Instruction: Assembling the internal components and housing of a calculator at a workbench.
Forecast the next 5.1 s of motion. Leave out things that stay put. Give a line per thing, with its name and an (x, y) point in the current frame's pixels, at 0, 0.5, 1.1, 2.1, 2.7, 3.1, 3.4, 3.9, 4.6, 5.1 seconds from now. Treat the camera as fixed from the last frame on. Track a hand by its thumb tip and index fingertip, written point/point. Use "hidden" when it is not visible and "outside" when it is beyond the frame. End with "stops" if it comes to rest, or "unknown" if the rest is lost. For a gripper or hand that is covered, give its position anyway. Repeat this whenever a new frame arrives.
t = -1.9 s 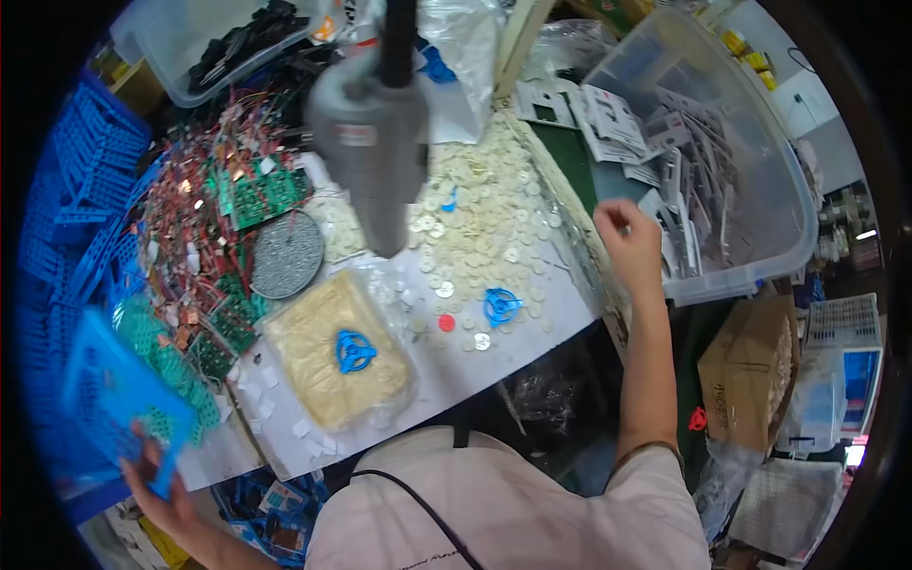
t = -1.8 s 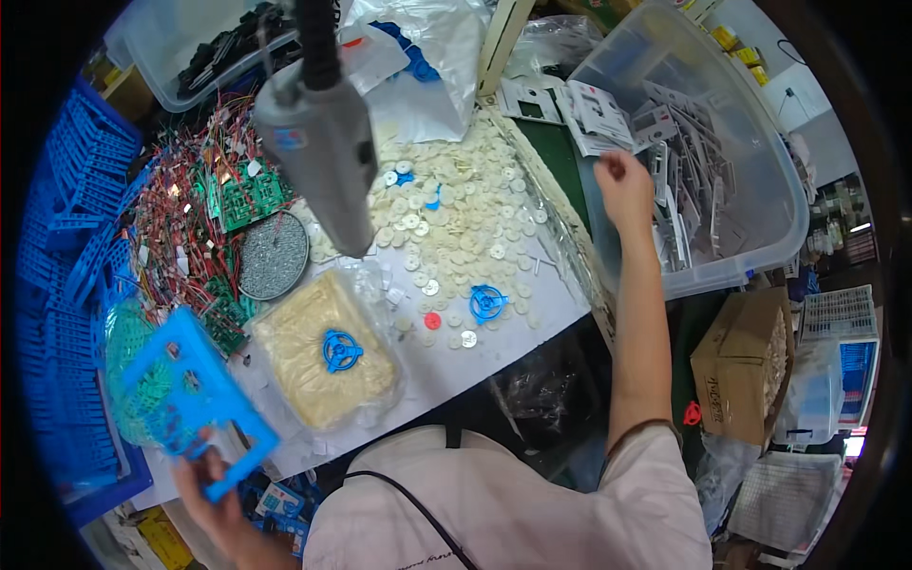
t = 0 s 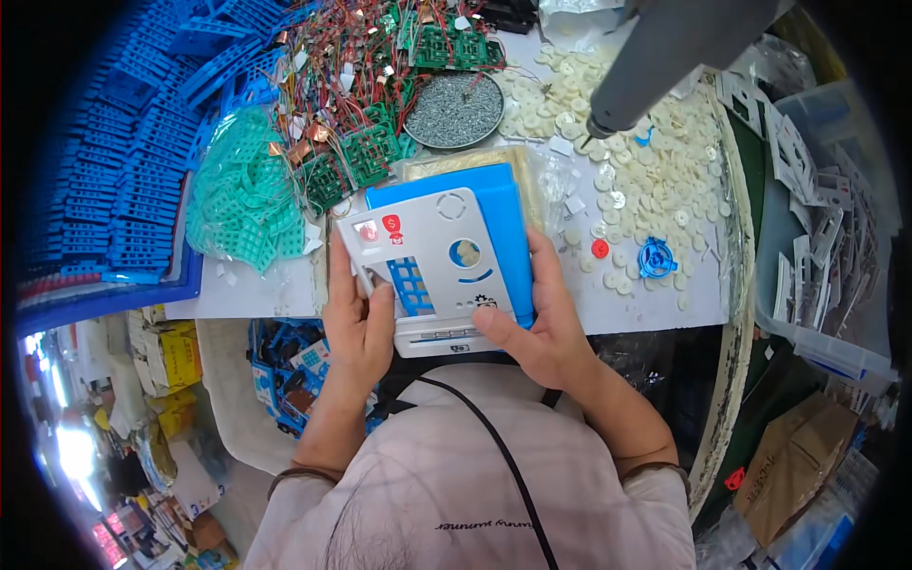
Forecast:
blue plastic housing panel: (456, 245) (450, 246) (436, 248) (408, 241) (397, 243) (387, 245) (389, 241) (386, 232) (438, 245) (471, 227)
white printed faceplate: (432, 274) (449, 262) (444, 261) (430, 247) (412, 247) (406, 258) (424, 249) (425, 236) (426, 247) (417, 251)
left hand: (378, 288)/(335, 227) (374, 292)/(343, 233) (373, 293)/(346, 239) (335, 273)/(338, 241) (307, 277)/(319, 247) (299, 276)/(315, 244) (339, 288)/(313, 230) (389, 307)/(285, 227) (354, 273)/(373, 251) (380, 193)/(390, 213)
right hand: (477, 314)/(499, 222) (475, 309)/(494, 221) (469, 303)/(470, 230) (460, 319)/(445, 241) (454, 369)/(430, 259) (449, 371)/(434, 262) (449, 362)/(439, 260) (451, 340)/(445, 256) (509, 251)/(498, 225) (535, 185)/(508, 187)

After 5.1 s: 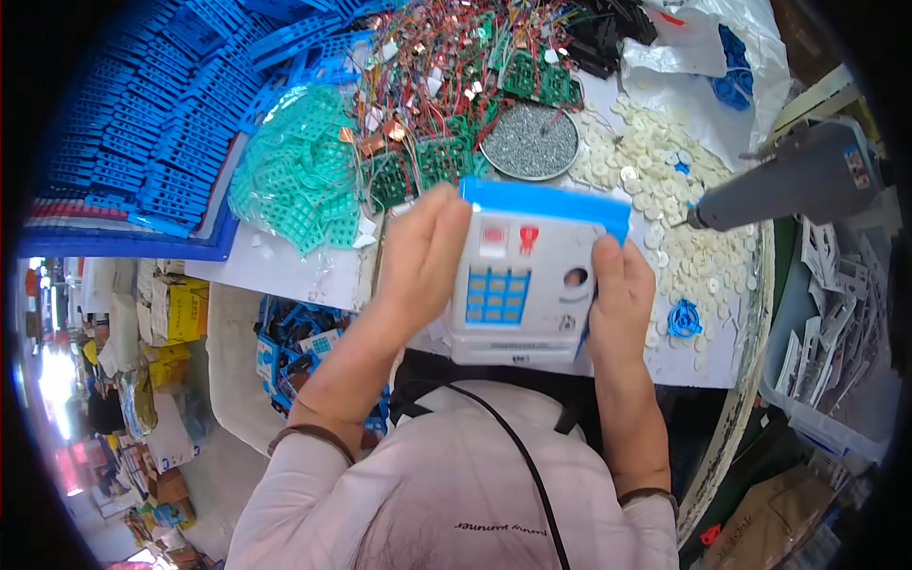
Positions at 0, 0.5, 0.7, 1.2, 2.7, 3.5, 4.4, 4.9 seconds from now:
blue plastic housing panel: (539, 264) (521, 249) (540, 237) (540, 254) (525, 258) (527, 252) (530, 262) (476, 214)
white printed faceplate: (524, 289) (508, 262) (527, 247) (526, 263) (519, 256) (522, 254) (526, 263) (470, 220)
left hand: (461, 212)/(463, 232) (441, 248)/(453, 268) (436, 245)/(461, 272) (435, 243)/(466, 267) (478, 278)/(461, 218) (472, 262)/(468, 199) (475, 274)/(484, 223) (412, 236)/(413, 197)
right hand: (604, 237)/(576, 231) (557, 273)/(554, 226) (574, 268)/(573, 225) (572, 287)/(576, 244) (556, 300)/(570, 243) (567, 296)/(575, 245) (560, 307)/(574, 257) (577, 269)/(586, 238)

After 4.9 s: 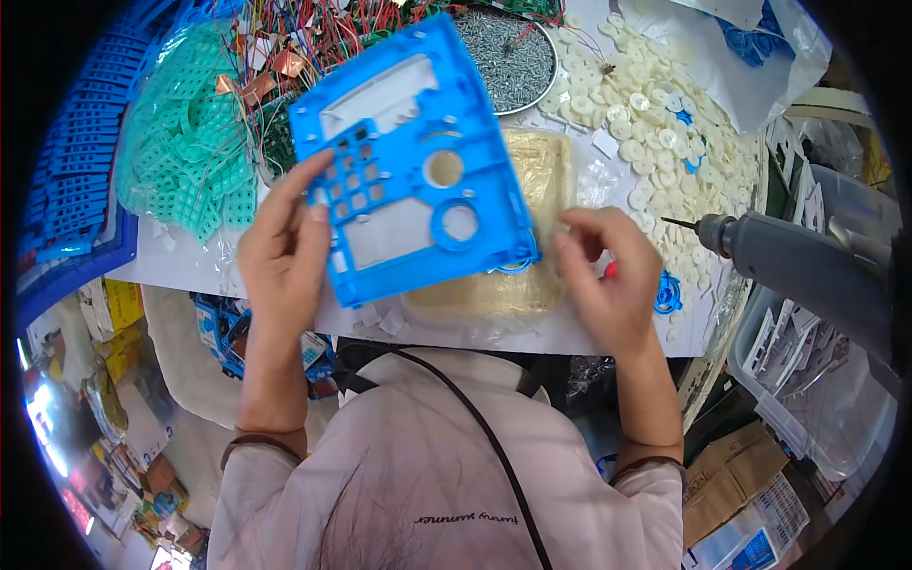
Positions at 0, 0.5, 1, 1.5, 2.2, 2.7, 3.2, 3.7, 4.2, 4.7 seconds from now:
blue plastic housing panel: (410, 164) (383, 186) (481, 224) (485, 218) stops
white printed faceplate: (403, 168) (375, 185) (473, 221) (479, 216) (478, 195) stops
blue spoked wheel knob: (513, 262) (515, 234) stops
left hand: (323, 208)/(320, 153) (299, 232)/(292, 182) (405, 245)/(425, 200) (416, 252)/(429, 198) (484, 311)/(511, 259) (528, 317)/(521, 302) (404, 235)/(412, 232) (405, 289)/(410, 281) (402, 370)/(406, 360) (403, 366)/(409, 357)
right hand: (549, 243)/(564, 203) (527, 225)/(537, 225) (533, 264)/(551, 203) (535, 256)/(555, 205) (637, 149)/(641, 136) (532, 323)/(533, 287) (577, 322)/(571, 305) (494, 351)/(501, 337) (471, 333)/(475, 321) (483, 342)/(479, 334)

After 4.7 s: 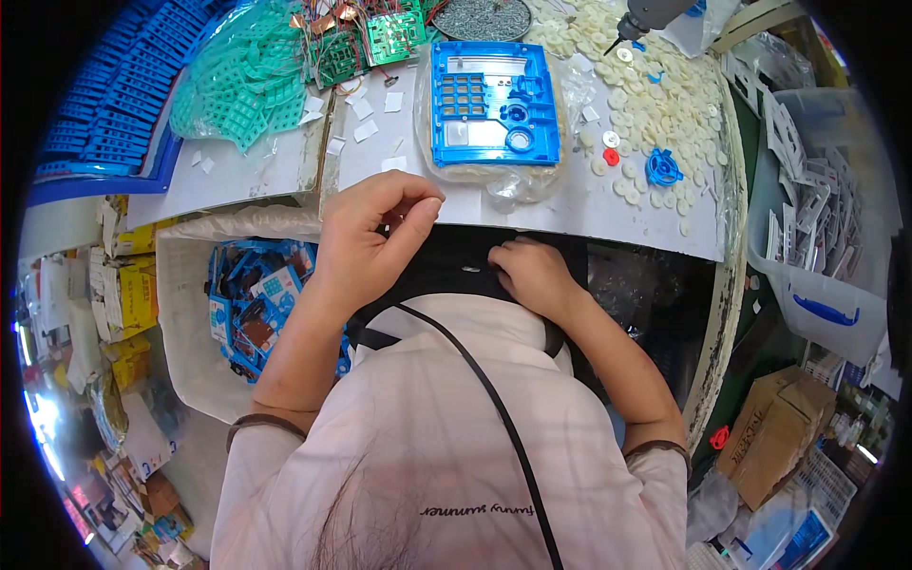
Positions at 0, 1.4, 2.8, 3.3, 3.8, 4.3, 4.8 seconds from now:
small white plastic disc: hidden (521, 231) (519, 128) (522, 132) (518, 128) (523, 126) (517, 115)
gray electric screwdriver: (656, 11) (656, 11) (656, 11) (656, 11) (656, 11) (676, 4) (684, 2)
left hand: (426, 203)/(432, 199) (517, 223)/(507, 256) (493, 153)/(513, 125) (487, 162)/(516, 133) (499, 161)/(511, 135) (498, 150)/(516, 131) (475, 24)/(473, 18)
right hand: (503, 272)/(498, 263) (537, 238)/(541, 211) (530, 122)/(546, 118) (627, 129)/(634, 123) (736, 22)/outside (703, 10)/outside (684, 0)/outside

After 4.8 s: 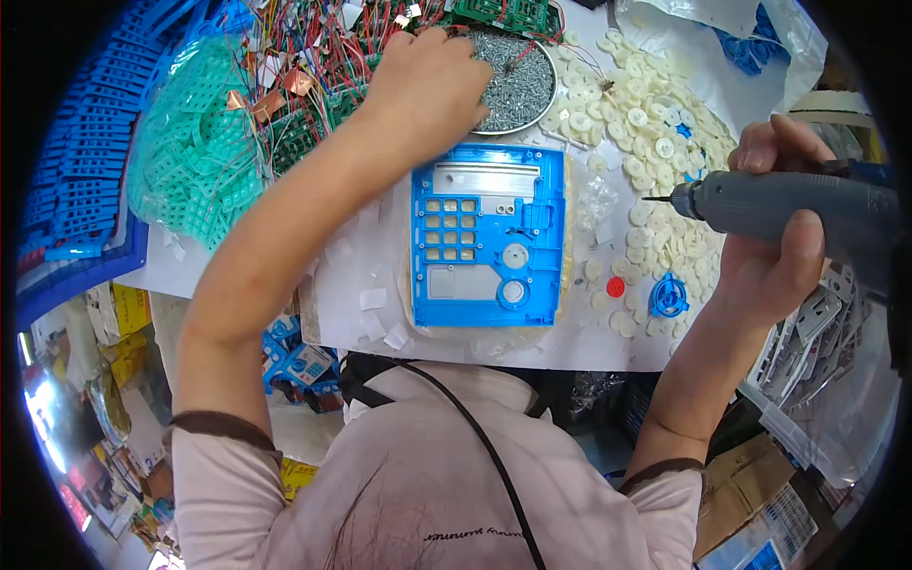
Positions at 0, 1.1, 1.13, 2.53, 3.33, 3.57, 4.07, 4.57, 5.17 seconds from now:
gray electric screwdriver: (791, 209) (772, 219) (770, 252) (701, 345) (654, 298) (821, 302) (813, 278) (828, 242) (839, 289)
left hand: (477, 88)/(474, 78) (513, 133)/(504, 126) (516, 175)/(509, 168) (495, 327)/(513, 272) (505, 319)/(511, 293) (330, 222)/(322, 208) (237, 164)/(239, 145) (239, 160)/(239, 144) (192, 210)/(161, 163)
right hand: (794, 230)/(772, 106) (718, 215)/(712, 113) (717, 254)/(723, 147) (649, 391)/(692, 300) (547, 301)/(579, 260) (790, 291)/(802, 208) (756, 247)/(767, 185) (768, 194)/(774, 150) (662, 337)/(749, 253)

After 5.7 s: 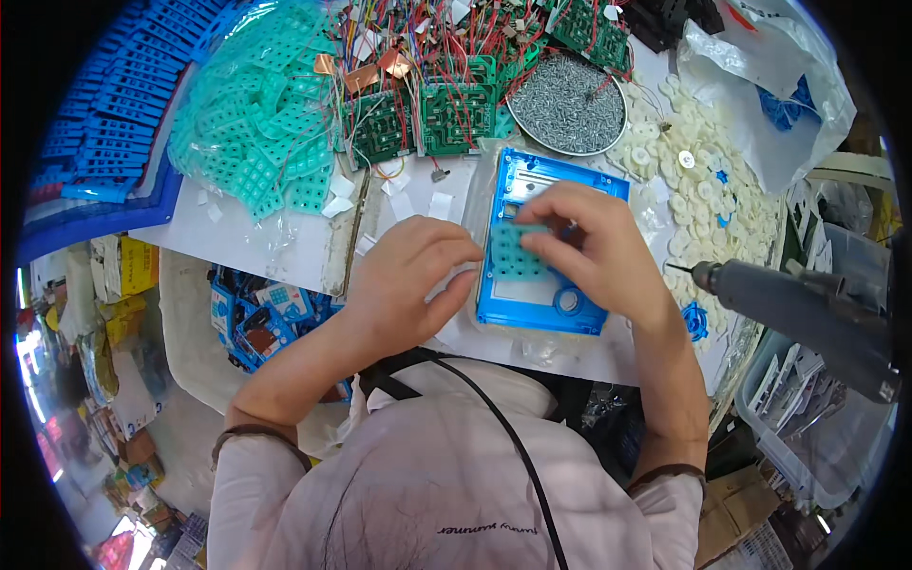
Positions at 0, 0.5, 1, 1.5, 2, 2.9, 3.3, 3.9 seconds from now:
green rubber keypad: (519, 252) (527, 228) (523, 243) stops
green and brown wired circuit board: (456, 117) (456, 117) (456, 117) (440, 105) (462, 155) (433, 240) (409, 209) (409, 222)
left hand: (462, 276)/(479, 252) (481, 279)/(505, 259) (409, 185)/(414, 164) (393, 107)/(372, 139) (441, 275)/(431, 258) (441, 281)/(438, 227) (404, 236)/(426, 219) (402, 251)/(424, 237)
right hand: (535, 239)/(530, 219) (543, 237)/(546, 196) (488, 333)/(514, 226) (512, 302)/(528, 220) (499, 186)/(456, 175) (519, 226)/(512, 252) (494, 275)/(513, 257) (539, 272)/(510, 241)

